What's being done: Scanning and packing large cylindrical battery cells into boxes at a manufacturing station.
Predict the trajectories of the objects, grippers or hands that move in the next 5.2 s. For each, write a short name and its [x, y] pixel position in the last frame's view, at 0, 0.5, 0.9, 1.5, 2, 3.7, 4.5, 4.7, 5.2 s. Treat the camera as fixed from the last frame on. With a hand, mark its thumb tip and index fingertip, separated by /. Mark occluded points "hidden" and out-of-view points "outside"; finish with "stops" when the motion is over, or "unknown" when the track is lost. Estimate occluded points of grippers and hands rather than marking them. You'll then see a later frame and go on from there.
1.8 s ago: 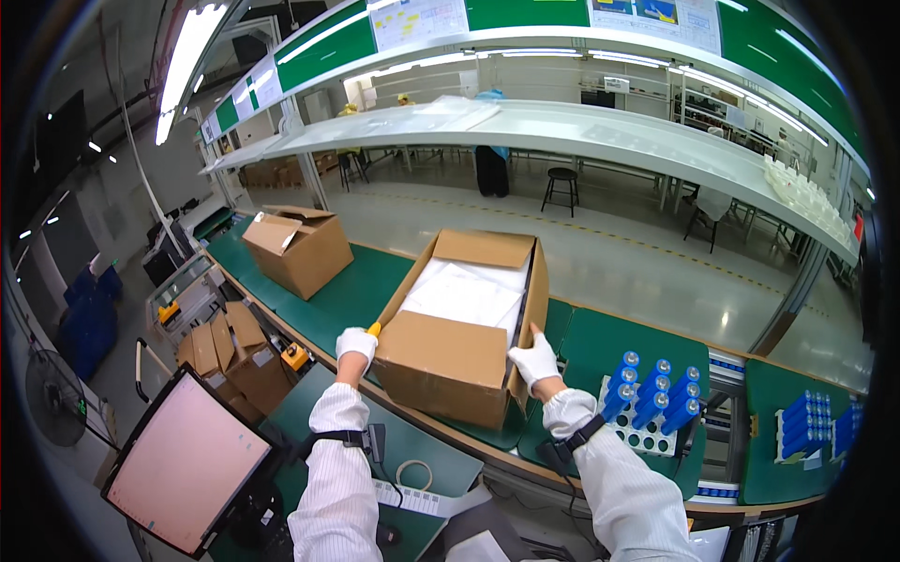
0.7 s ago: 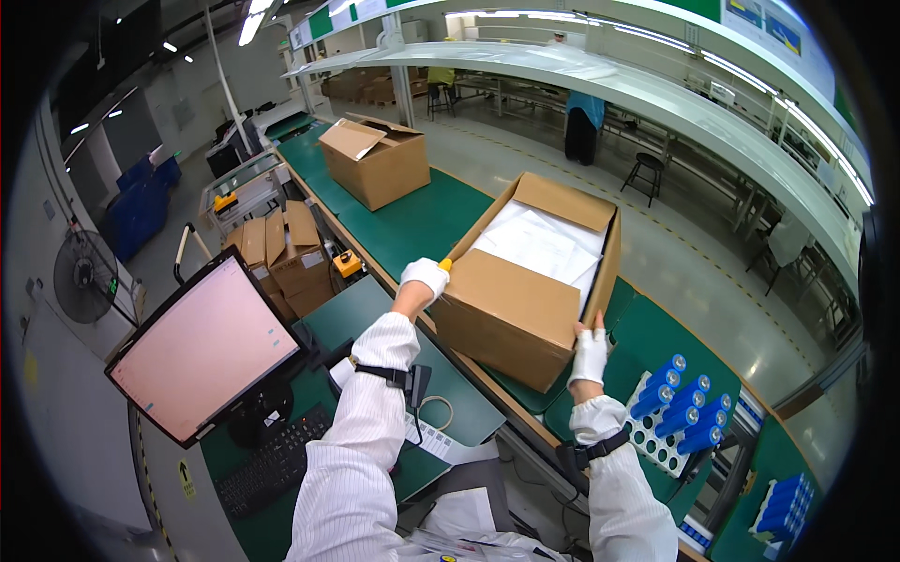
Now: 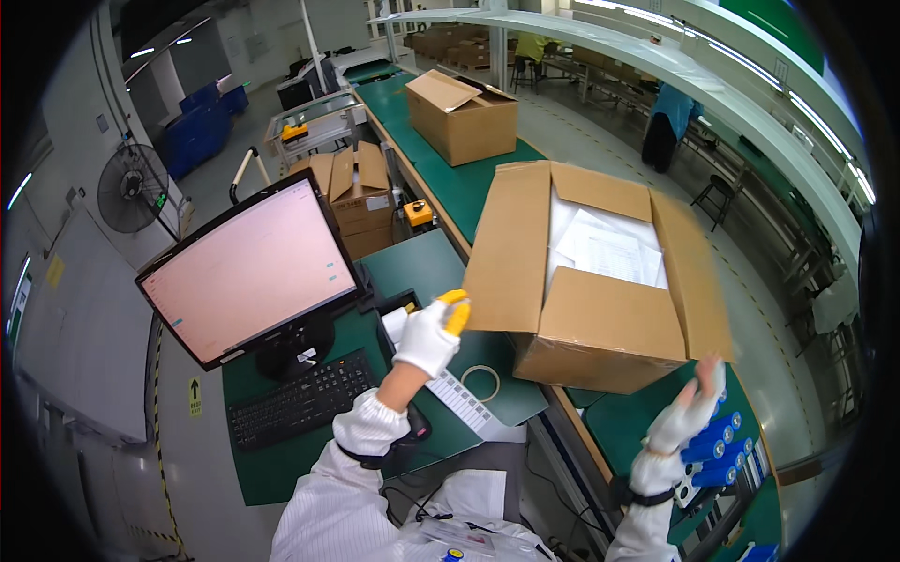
black label dispenser with QR label roll: [398, 320] [398, 320] [404, 329] [450, 384] [433, 411] hidden hidden hidden hidden
strip of blank label backing paper: [509, 434] [498, 429] [487, 427] hidden hidden [758, 546] [762, 540] [763, 545] [753, 546]
left hand: [462, 310]/[458, 298] [405, 353]/[388, 350] [404, 351]/[392, 354] [426, 390]/[418, 389] [423, 397]/[421, 398] unknown
right hand: [680, 379]/[683, 364] [497, 402]/[497, 396] [486, 425]/[491, 409] [506, 476]/[508, 470] [540, 492]/[539, 482] outside outside outside outside

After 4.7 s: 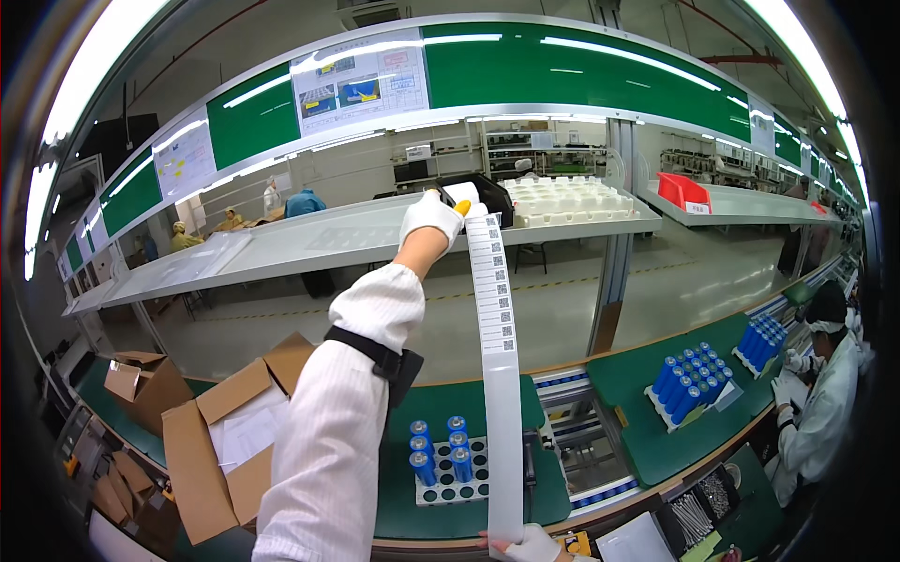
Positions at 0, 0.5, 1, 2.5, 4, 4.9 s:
strip of blank label backing paper: [503, 452] [503, 460] [519, 465] [503, 497] outside outside
left hand: [462, 209]/[441, 199] [450, 216]/[443, 209] [464, 432]/[472, 405] [508, 359]/[524, 337] outside/[615, 561] outside
right hand: [496, 543]/[486, 538] [499, 549]/[494, 545] [519, 547]/[511, 537] [509, 454]/[511, 458] outside/[658, 550] outside

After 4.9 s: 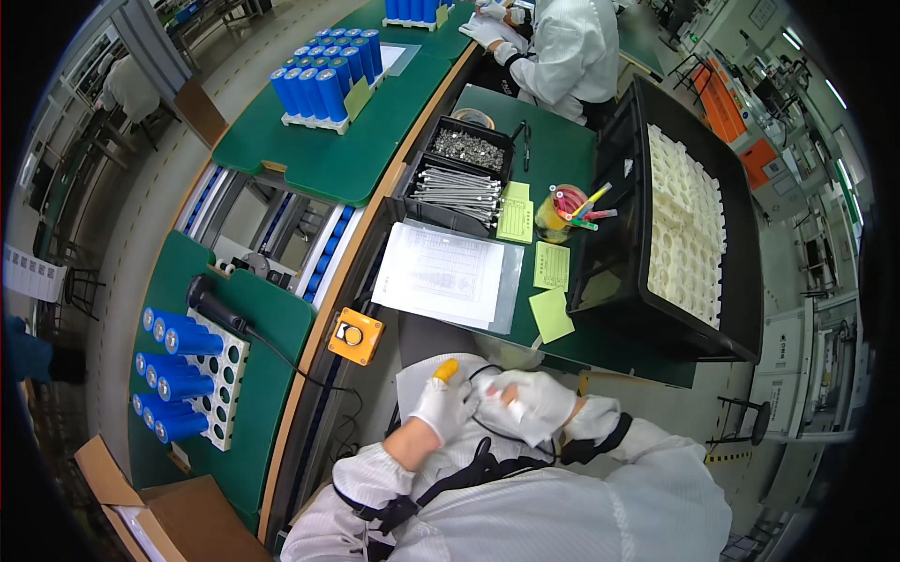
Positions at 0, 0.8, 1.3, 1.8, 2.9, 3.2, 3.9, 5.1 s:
large open cardboard box with white foam: [169, 523] [169, 523] [169, 523] [169, 523] [187, 527] [175, 514] [175, 536] [175, 536]
strip of blank label backing paper: [485, 393] [490, 366] hidden hidden hidden hidden hidden hidden
thin roll of clear tape: outside outside outside outside outside outside [307, 560] [512, 279]
yellow-green paper note: hidden hidden hidden hidden hidden hidden outside [414, 343]
left hand: [451, 364]/[464, 350] [491, 373]/[485, 373] [502, 384]/[498, 382] [508, 374]/[505, 374] outside outside outside [405, 358]/[398, 346]
right hand: [507, 404]/[504, 404] [498, 369]/[494, 358] [520, 375]/[516, 369] [498, 358]/[498, 349] outside [319, 558]/[313, 555] [322, 539]/[317, 542] [509, 301]/[513, 294]

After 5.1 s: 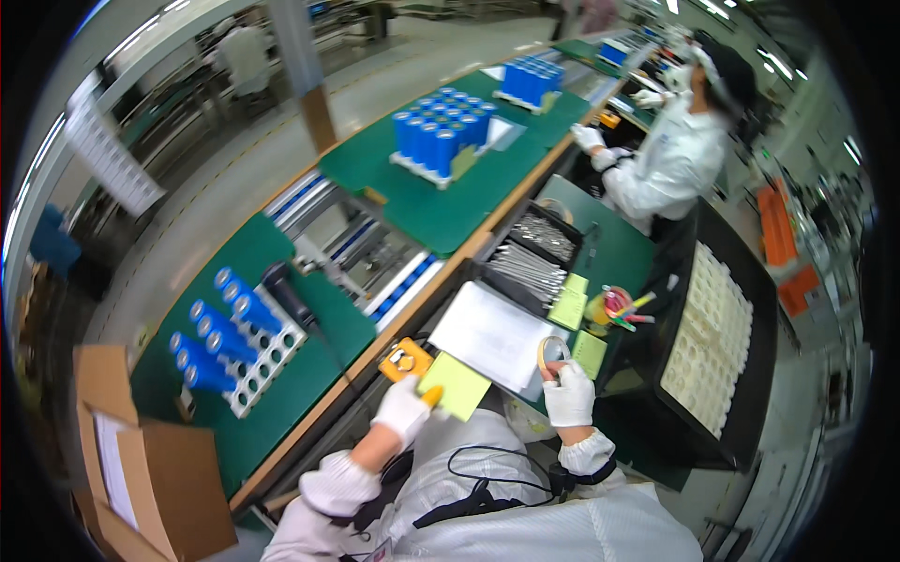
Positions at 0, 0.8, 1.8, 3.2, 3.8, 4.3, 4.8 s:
large open cardboard box with white foam: [141, 471] [141, 471] [141, 471] [138, 479] [158, 545] [169, 559] outside
thin roll of clear tape: [553, 355] [598, 345] hidden hidden hidden hidden hidden
yellow-green paper note: [456, 385] [562, 367] [580, 353] hidden hidden hidden hidden
left hand: [440, 396]/[436, 385] [555, 379]/[550, 366] [254, 455]/[244, 436] [168, 534]/[176, 533] outside outside outside
right hand: [543, 374]/[548, 369] [587, 374]/[591, 368] [517, 348]/[511, 339] [155, 409]/[150, 364] [147, 465]/[120, 423] [162, 487]/[132, 449] [167, 534]/[132, 521]

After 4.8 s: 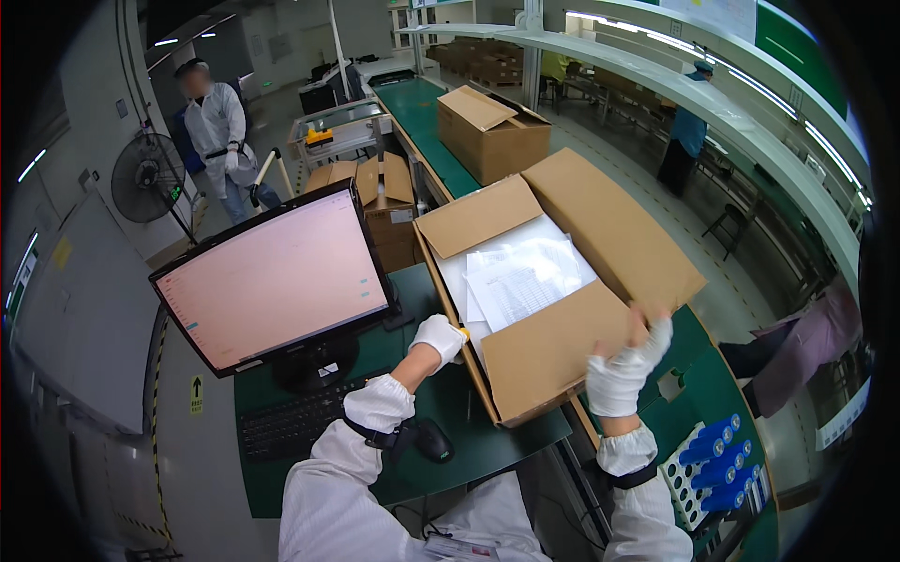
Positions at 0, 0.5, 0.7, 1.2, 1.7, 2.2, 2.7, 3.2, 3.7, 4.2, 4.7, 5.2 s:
large open cardboard box with white foam: [534, 295] [547, 295] [539, 306] [534, 303] [530, 300] [525, 313] [533, 294] stops
printed form in clear plastic sleeve: [520, 282] [520, 282] [520, 282] [520, 282] [520, 282] [520, 282] [520, 282] [542, 292] [694, 375] [724, 476] [686, 514] [741, 531]
printed form in clear plastic sleeve: hidden hidden [542, 266] [542, 266] [542, 266] [542, 266] [543, 267] [568, 249] [701, 296] [744, 420] [750, 456] [744, 466]
left hand: [462, 334]/[449, 336] [458, 330]/[441, 330] [431, 334]/[412, 332] [493, 260]/[490, 258] [469, 190]/[461, 172] [453, 210]/[443, 205] [498, 282]/[499, 240] [496, 256]/[485, 232] [604, 372]/[604, 342] [687, 426]/[683, 411] [730, 428]/[724, 421] [709, 438]/[711, 431]
right hand: [606, 344]/[644, 315] [513, 337]/[522, 315] [538, 433]/[548, 416] [569, 383]/[561, 375] [595, 363]/[620, 317] [621, 317]/[627, 324] [626, 331]/[633, 313] [596, 366]/[616, 340] [658, 410]/[654, 402] [704, 513]/[698, 504] [687, 546]/[695, 537] outside

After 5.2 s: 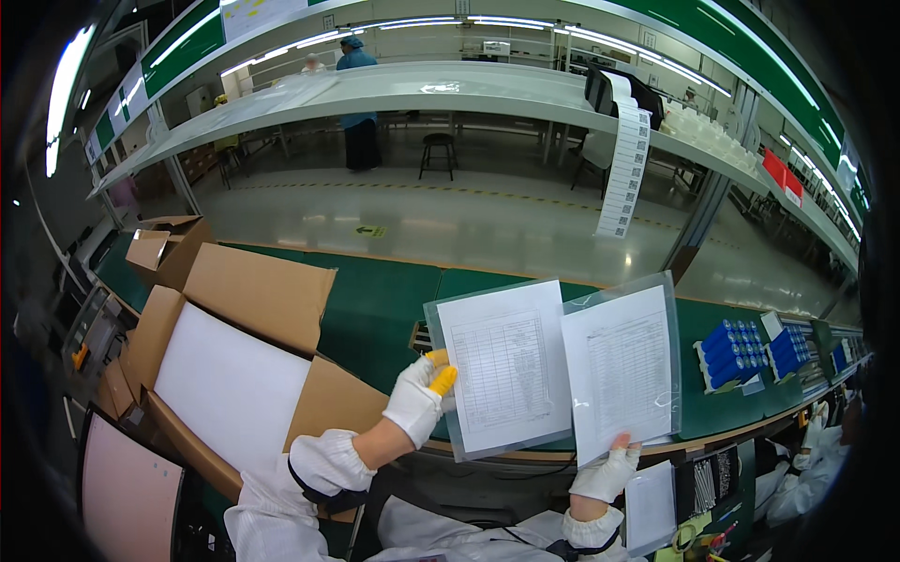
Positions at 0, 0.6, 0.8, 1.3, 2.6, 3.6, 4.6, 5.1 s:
printed form in clear plastic sleeve: [622, 370] [557, 405] [518, 422] [503, 448] [611, 353] [517, 369] [420, 176] [441, 85]
printed form in clear plastic sleeve: [502, 368] [456, 429] [437, 482] [436, 486] [509, 380] [517, 367] [419, 175] [443, 86]
left hand: [453, 368]/[458, 356] [449, 383]/[447, 376] [450, 417]/[454, 407] [471, 395]/[479, 404] [464, 368]/[477, 363] [452, 374]/[444, 364] [271, 272]/[288, 255] [281, 359]/[274, 348]
right hand: [623, 432]/[628, 419] [618, 419]/[618, 404] [577, 417]/[572, 401] [558, 447]/[557, 433] [590, 417]/[574, 400] [568, 402]/[573, 388] [524, 193]/[517, 199] [474, 67]/[471, 72]

